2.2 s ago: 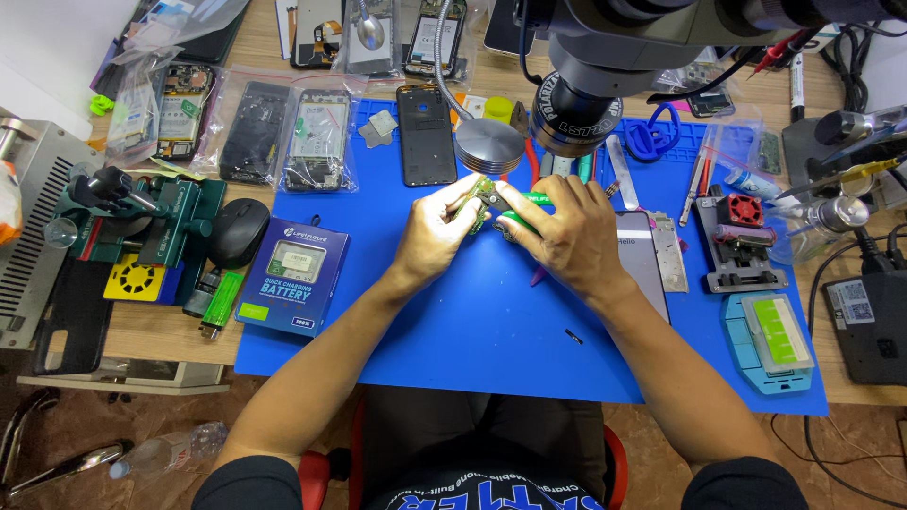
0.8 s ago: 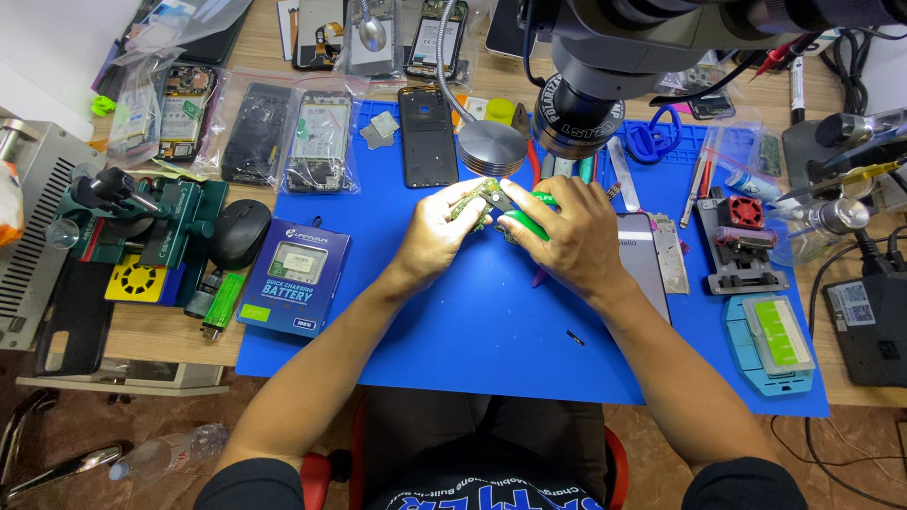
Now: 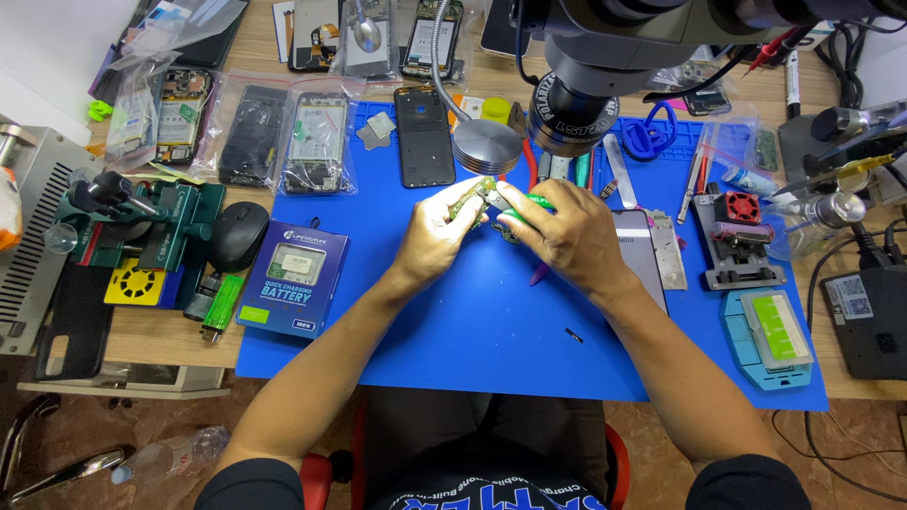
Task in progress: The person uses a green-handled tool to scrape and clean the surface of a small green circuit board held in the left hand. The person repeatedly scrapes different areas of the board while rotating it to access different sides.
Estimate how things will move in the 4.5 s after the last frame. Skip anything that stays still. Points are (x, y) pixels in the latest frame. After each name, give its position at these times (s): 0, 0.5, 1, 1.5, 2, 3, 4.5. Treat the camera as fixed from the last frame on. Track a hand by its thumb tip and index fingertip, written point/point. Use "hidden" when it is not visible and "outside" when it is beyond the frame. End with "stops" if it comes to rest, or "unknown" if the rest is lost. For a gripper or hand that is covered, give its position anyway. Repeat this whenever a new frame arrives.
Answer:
left hand: (484, 200)/(493, 178) (481, 197)/(479, 176) (487, 200)/(485, 178) (486, 198)/(486, 176) (485, 199)/(482, 173) (479, 197)/(470, 163) (476, 197)/(470, 175)
right hand: (508, 216)/(505, 195) (506, 211)/(509, 177) (502, 211)/(504, 182) (502, 210)/(503, 181) (500, 212)/(506, 181) (497, 215)/(507, 189) (500, 216)/(503, 190)

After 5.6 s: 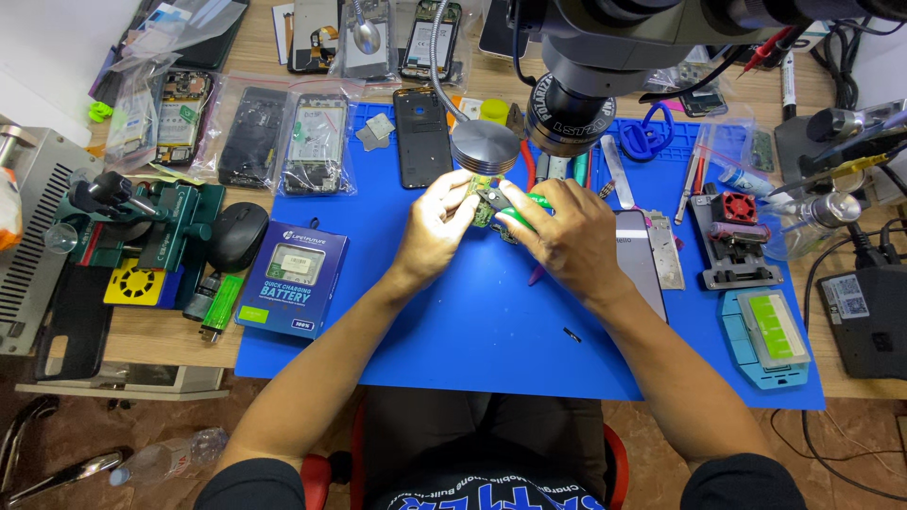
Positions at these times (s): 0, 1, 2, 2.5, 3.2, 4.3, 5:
green-handled cutting pliers: (519, 208) (519, 206) (516, 204) (515, 204) (513, 203) (511, 208) (509, 228)
left hand: (478, 199)/(478, 170) (484, 196)/(484, 176) (483, 192)/(481, 170) (482, 192)/(480, 169) (482, 190)/(481, 171) (481, 195)/(479, 172) (483, 212)/(483, 191)
right hand: (505, 214)/(509, 193) (502, 211)/(507, 178) (496, 208)/(504, 179) (493, 209)/(503, 182) (494, 210)/(501, 182) (492, 214)/(494, 182) (489, 235)/(494, 199)

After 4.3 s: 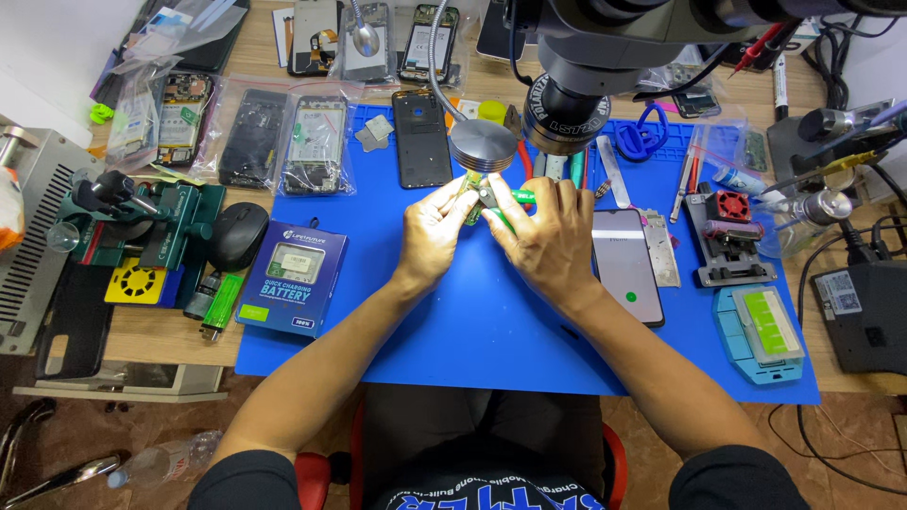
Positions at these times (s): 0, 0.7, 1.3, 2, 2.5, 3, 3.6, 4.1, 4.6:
small green circuit board: (473, 197) (473, 214) stops
green-handled cutting pliers: (509, 205) (507, 225) stops
left hand: (479, 193)/(477, 171) (481, 210)/(482, 189) stops
right hand: (490, 212)/(492, 180) (487, 232)/(493, 197) (489, 233)/(491, 201) (494, 232)/(492, 198) (495, 231)/(491, 199) (489, 230)/(491, 194) stops

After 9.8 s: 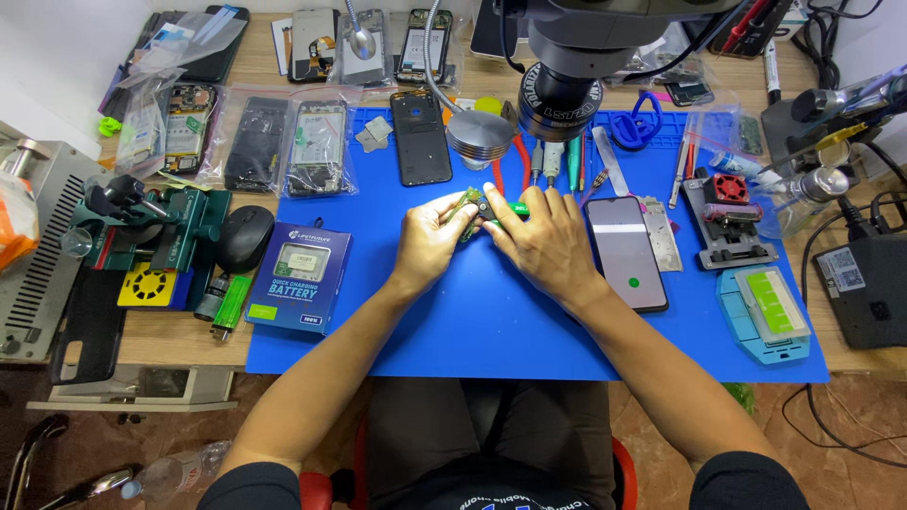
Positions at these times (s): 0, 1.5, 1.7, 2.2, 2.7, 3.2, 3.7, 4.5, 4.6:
right hand: (490, 224)/(488, 190) (493, 217)/(505, 176) (495, 215)/(513, 181) (495, 220)/(498, 188) stops

